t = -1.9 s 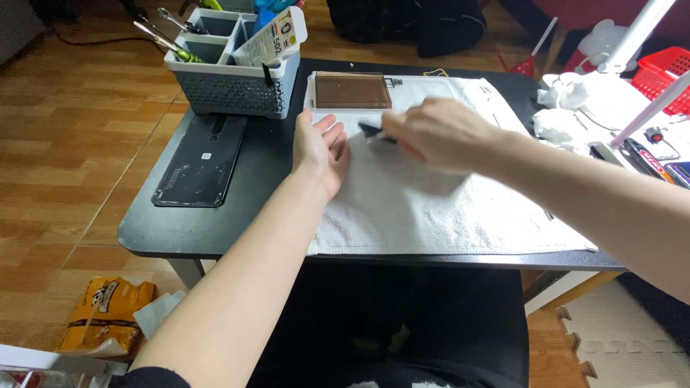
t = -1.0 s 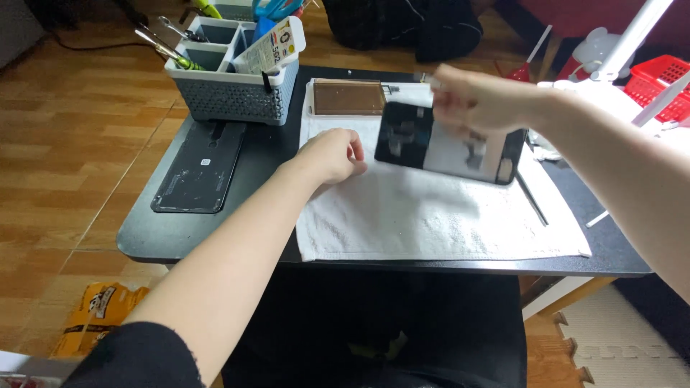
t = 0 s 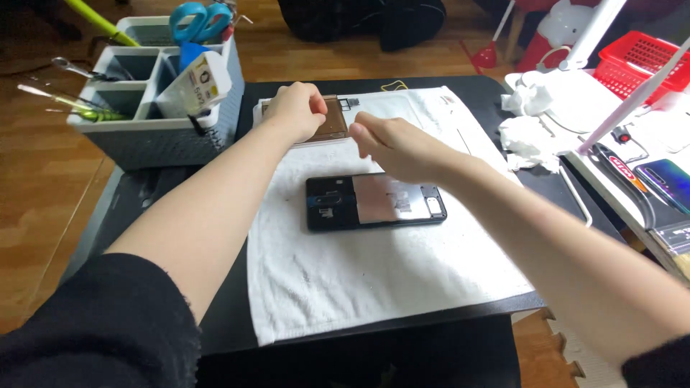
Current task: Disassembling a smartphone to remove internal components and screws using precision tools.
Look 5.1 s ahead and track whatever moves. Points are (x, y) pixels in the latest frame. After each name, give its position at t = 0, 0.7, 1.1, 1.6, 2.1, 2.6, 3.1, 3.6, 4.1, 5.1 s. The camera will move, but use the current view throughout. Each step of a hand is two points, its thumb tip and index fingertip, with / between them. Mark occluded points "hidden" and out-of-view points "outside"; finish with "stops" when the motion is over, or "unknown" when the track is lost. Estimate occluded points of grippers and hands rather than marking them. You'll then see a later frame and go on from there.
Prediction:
small precision screwdriver: (363, 153) (371, 151) (371, 153) (376, 134) (332, 144) (332, 142) (327, 143) (323, 161) (316, 167) (310, 182)
left hand: (324, 120)/(326, 115) (345, 129)/(346, 128) (348, 124)/(336, 124) (326, 139)/(326, 132) (316, 168)/(313, 153) (313, 163)/(311, 149) (309, 161)/(302, 148) (274, 162)/(279, 154) (283, 169)/(288, 164) (285, 178)/(292, 168)
right hand: (355, 124)/(359, 151) (372, 144)/(378, 171) (370, 146)/(374, 171) (368, 138)/(364, 134) (317, 141)/(321, 149) (320, 134)/(322, 147) (313, 134)/(315, 148) (312, 166)/(316, 175) (309, 175)/(312, 178) (319, 179)/(322, 185)

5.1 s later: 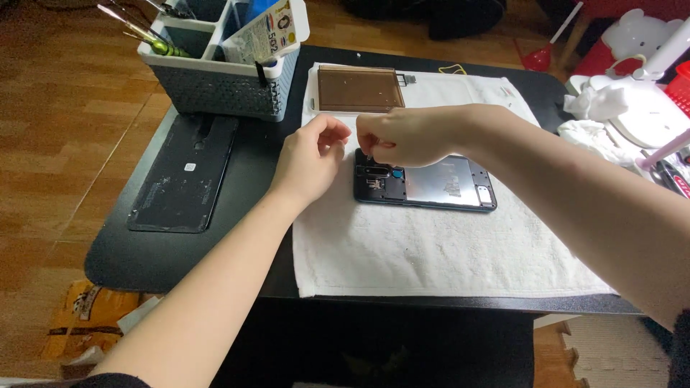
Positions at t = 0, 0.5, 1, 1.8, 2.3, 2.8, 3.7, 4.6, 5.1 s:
small precision screwdriver: (369, 151) hidden hidden (373, 150) hidden hidden hidden hidden (407, 147)
left hand: (339, 145)/(348, 135) (355, 158)/(356, 146) (354, 159)/(359, 145) (356, 159)/(359, 147) (364, 165)/(365, 134) (358, 172)/(370, 145) (360, 166)/(370, 152) (358, 162)/(370, 148) (374, 218)/(367, 154)
right hand: (379, 149)/(380, 156) (368, 151)/(375, 156) (362, 145)/(377, 153) (377, 146)/(376, 155) (360, 147)/(383, 161) (368, 151)/(375, 151) (365, 152)/(376, 156) (360, 163)/(393, 164) (409, 222)/(417, 163)

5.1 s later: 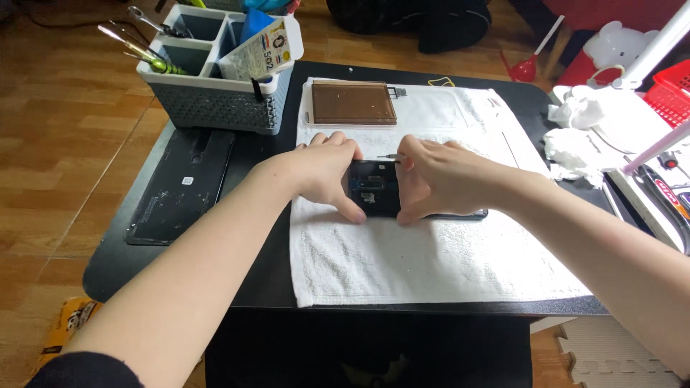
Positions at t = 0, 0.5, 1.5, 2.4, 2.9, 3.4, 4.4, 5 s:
opened black smartphone: (416, 191) (446, 154) (427, 133) (413, 187) stops
small precision screwdriver: (397, 156) (404, 112) (418, 115) (374, 160) (368, 164) hidden hidden hidden
left hand: (367, 226)/(359, 164) (354, 153)/(358, 114) (361, 164)/(360, 130) (337, 163)/(353, 153) (356, 172)/(352, 141) (362, 179)/(358, 135) (357, 175)/(352, 159) (333, 160)/(351, 168)
right hand: (401, 229)/(407, 172) (423, 148)/(417, 120) (428, 132)/(428, 115) (371, 170)/(367, 171) (372, 175)/(363, 178) (363, 174)/(363, 179) (372, 172)/(368, 174) (367, 178)/(367, 177)

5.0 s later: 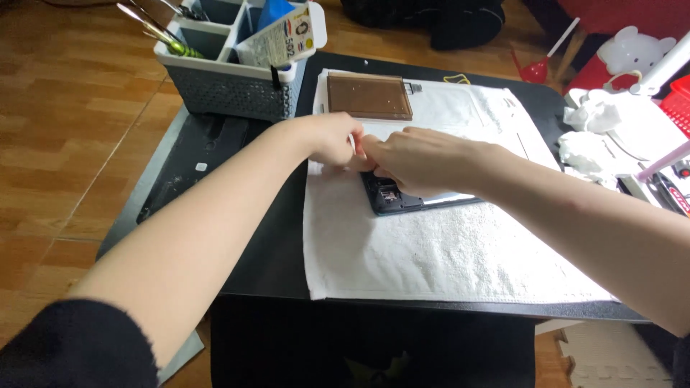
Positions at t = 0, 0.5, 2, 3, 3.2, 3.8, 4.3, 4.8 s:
small precision screwdriver: hidden (457, 136) (458, 144) (450, 149) (446, 151) (451, 159) stops
left hand: (348, 152)/(365, 161) (374, 178)/(362, 162) (392, 117)/(392, 120) (391, 122)/(392, 117) (392, 121)/(392, 118) (393, 121)/(398, 117) (403, 122)/(403, 119) (400, 120)/(401, 121)
right hand: (383, 171)/(382, 171) (453, 138)/(460, 139) (469, 137)/(456, 159) (446, 160)/(443, 154) (445, 161)/(441, 155) (444, 164)/(441, 159) stops

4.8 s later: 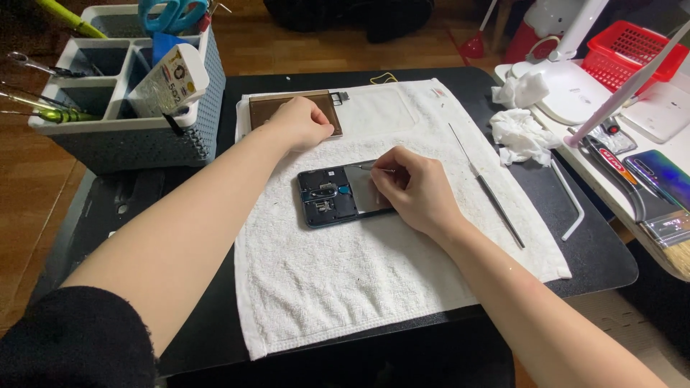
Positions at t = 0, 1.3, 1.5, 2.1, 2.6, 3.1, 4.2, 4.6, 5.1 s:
small precision screwdriver: (379, 169) (382, 162) (374, 147) (356, 150) (356, 152) (351, 171) (341, 186) stops
left hand: (330, 133)/(332, 133) (337, 119)/(340, 112) (341, 149)/(348, 140) (332, 163)/(337, 155) (338, 165)/(344, 160) (338, 190)/(337, 179) (333, 204)/(332, 187) (325, 196)/(321, 177) (322, 195)/(319, 174)
right hand: (374, 174)/(373, 170) (385, 165)/(376, 157) (375, 148)/(372, 141) (365, 129)/(358, 142) (367, 127)/(357, 142) (356, 153)/(348, 169) (342, 164)/(340, 180) (336, 164)/(336, 184) (342, 163)/(339, 184)

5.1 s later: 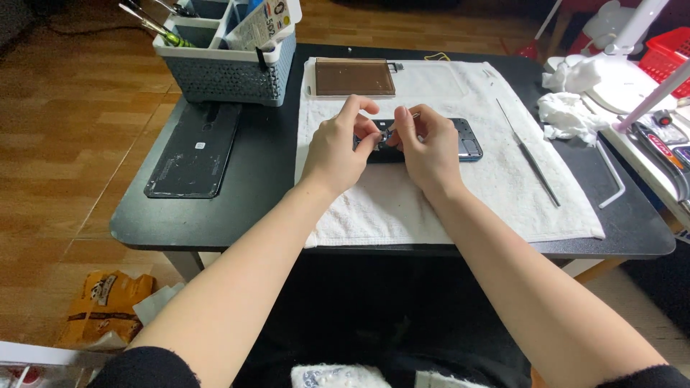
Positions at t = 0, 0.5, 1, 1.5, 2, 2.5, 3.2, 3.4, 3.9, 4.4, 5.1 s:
small precision screwdriver: (397, 126) (399, 123) (461, 111) (458, 110) (452, 118) (450, 119) (425, 127) (426, 127) (400, 127) (390, 128) (394, 122)
small metal shield plate: (399, 67) (399, 67) (399, 67) (399, 67) hidden hidden (377, 153) (379, 149) stops
left hand: (375, 137)/(376, 114) (391, 138)/(374, 119) (399, 81)/(388, 59) (408, 71)/(411, 61) (406, 71)/(412, 73) (420, 54)/(422, 57) (384, 147)/(390, 128) (381, 145)/(383, 130) (361, 139)/(349, 113) (368, 141)/(349, 122) (365, 142)/(366, 129)
right hand: (399, 104)/(391, 128) (404, 105)/(396, 119) (459, 93)/(449, 112) (456, 93)/(450, 114) (445, 106)/(442, 124) (442, 108)/(440, 125) (415, 112)/(412, 125) (415, 114)/(412, 126) (391, 121)/(391, 129) (386, 122)/(381, 130) (387, 105)/(385, 121)

